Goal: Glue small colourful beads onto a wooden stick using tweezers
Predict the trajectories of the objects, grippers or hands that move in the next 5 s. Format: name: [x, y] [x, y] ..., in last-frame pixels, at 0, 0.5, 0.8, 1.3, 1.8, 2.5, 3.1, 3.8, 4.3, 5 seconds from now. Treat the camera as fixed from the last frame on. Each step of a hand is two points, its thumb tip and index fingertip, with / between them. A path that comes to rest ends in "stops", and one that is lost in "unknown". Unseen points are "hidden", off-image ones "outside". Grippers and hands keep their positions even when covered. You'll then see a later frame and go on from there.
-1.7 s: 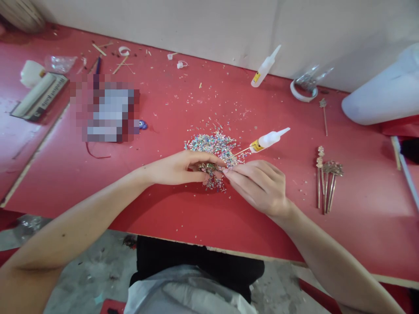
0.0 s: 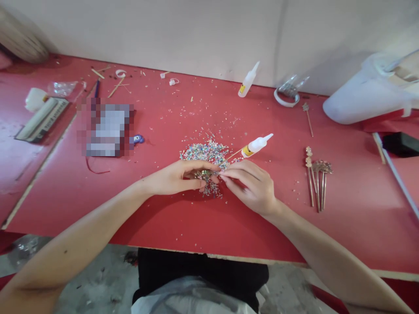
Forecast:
left hand: [206, 184]/[221, 171] [207, 184]/[221, 170] [206, 184]/[220, 170] [206, 184]/[222, 170] [208, 184]/[223, 168] [210, 185]/[223, 166] [211, 184]/[223, 165] [210, 185]/[223, 165] [211, 185]/[221, 165] [213, 189]/[220, 165]

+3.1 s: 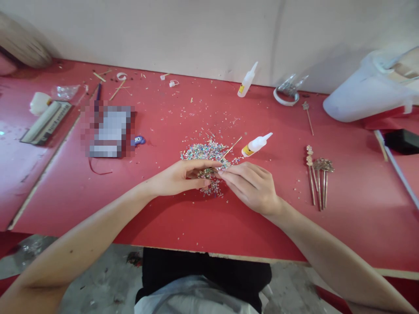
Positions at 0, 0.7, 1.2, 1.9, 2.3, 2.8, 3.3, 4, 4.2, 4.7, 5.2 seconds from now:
gold hairpin stick with ornate head: [223, 158] [223, 158] [221, 158] [221, 156] [221, 156] [220, 146] [220, 141] [214, 133] [216, 133] [217, 138] [212, 136]
thin metal tweezers: [219, 171] [220, 172] [219, 171] [219, 172] [220, 172] [238, 158] [233, 173] [235, 170] [234, 170] [232, 174] [232, 179]
left hand: [211, 184]/[224, 165] [211, 185]/[223, 165] [212, 185]/[221, 164] [213, 189]/[221, 165] [214, 189]/[221, 165] [212, 181]/[220, 157] [211, 175]/[218, 152] [211, 174]/[214, 148] [211, 175]/[215, 150] [213, 177]/[217, 150] [210, 170]/[214, 147]
right hand: [226, 177]/[218, 176] [226, 176]/[220, 176] [226, 176]/[220, 177] [227, 176]/[221, 177] [226, 176]/[220, 177] [238, 162]/[235, 159] [223, 176]/[222, 172] [228, 169]/[228, 169] [228, 170]/[228, 169] [225, 174]/[222, 173] [228, 175]/[223, 177]

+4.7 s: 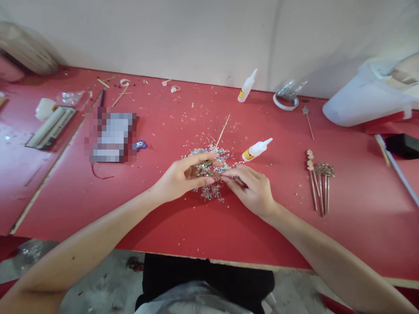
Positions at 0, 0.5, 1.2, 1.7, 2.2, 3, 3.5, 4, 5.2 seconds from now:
gold hairpin stick with ornate head: [217, 143] [213, 142] [197, 128] [200, 130] [207, 138] [208, 151] [185, 139] [185, 139] [188, 146]
thin metal tweezers: [233, 179] [233, 184] [235, 176] [232, 179] [234, 179] [230, 184] [230, 178] [224, 189] [235, 181]
left hand: [214, 182]/[218, 155] [211, 175]/[215, 152] [202, 161]/[201, 139] [211, 173]/[209, 149] [215, 183]/[216, 165] [213, 175]/[215, 172] [202, 157]/[204, 160] [200, 156]/[200, 163] [204, 161]/[202, 168]
right hand: [225, 178]/[223, 178] [229, 180]/[224, 182] [228, 176]/[226, 177] [225, 177]/[228, 180] [223, 178]/[219, 180] [221, 184]/[220, 189] [225, 183]/[224, 181] [219, 194]/[216, 192] [230, 183]/[232, 185]

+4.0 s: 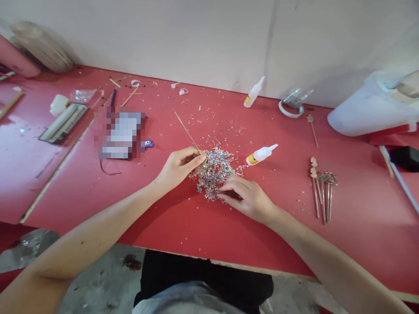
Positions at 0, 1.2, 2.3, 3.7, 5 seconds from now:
gold hairpin stick with ornate head: [192, 140] [195, 147] [197, 162] [194, 162] [204, 157]
thin metal tweezers: [228, 191] [239, 183] [241, 184] [235, 181] [233, 184]
left hand: [207, 157]/[205, 164] [209, 163]/[207, 169] [218, 179]/[214, 181] [221, 175]/[218, 181] [218, 173]/[213, 179]
right hand: [222, 196]/[219, 194] [234, 185]/[236, 187] [236, 185]/[237, 187] [232, 184]/[232, 188] [230, 186]/[232, 188]

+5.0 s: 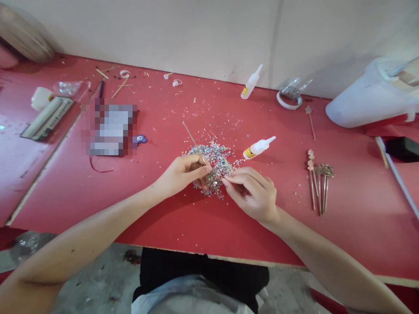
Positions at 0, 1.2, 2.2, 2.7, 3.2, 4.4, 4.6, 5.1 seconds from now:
gold hairpin stick with ornate head: [199, 152] [204, 154] [204, 154] [204, 154] [205, 154] stops
left hand: [213, 168]/[208, 174] [214, 173]/[209, 179] [214, 174]/[208, 180] [213, 174]/[209, 180] [213, 174]/[209, 180] [213, 176]/[208, 181] stops
right hand: [227, 180]/[229, 183] [223, 184]/[223, 185] stops

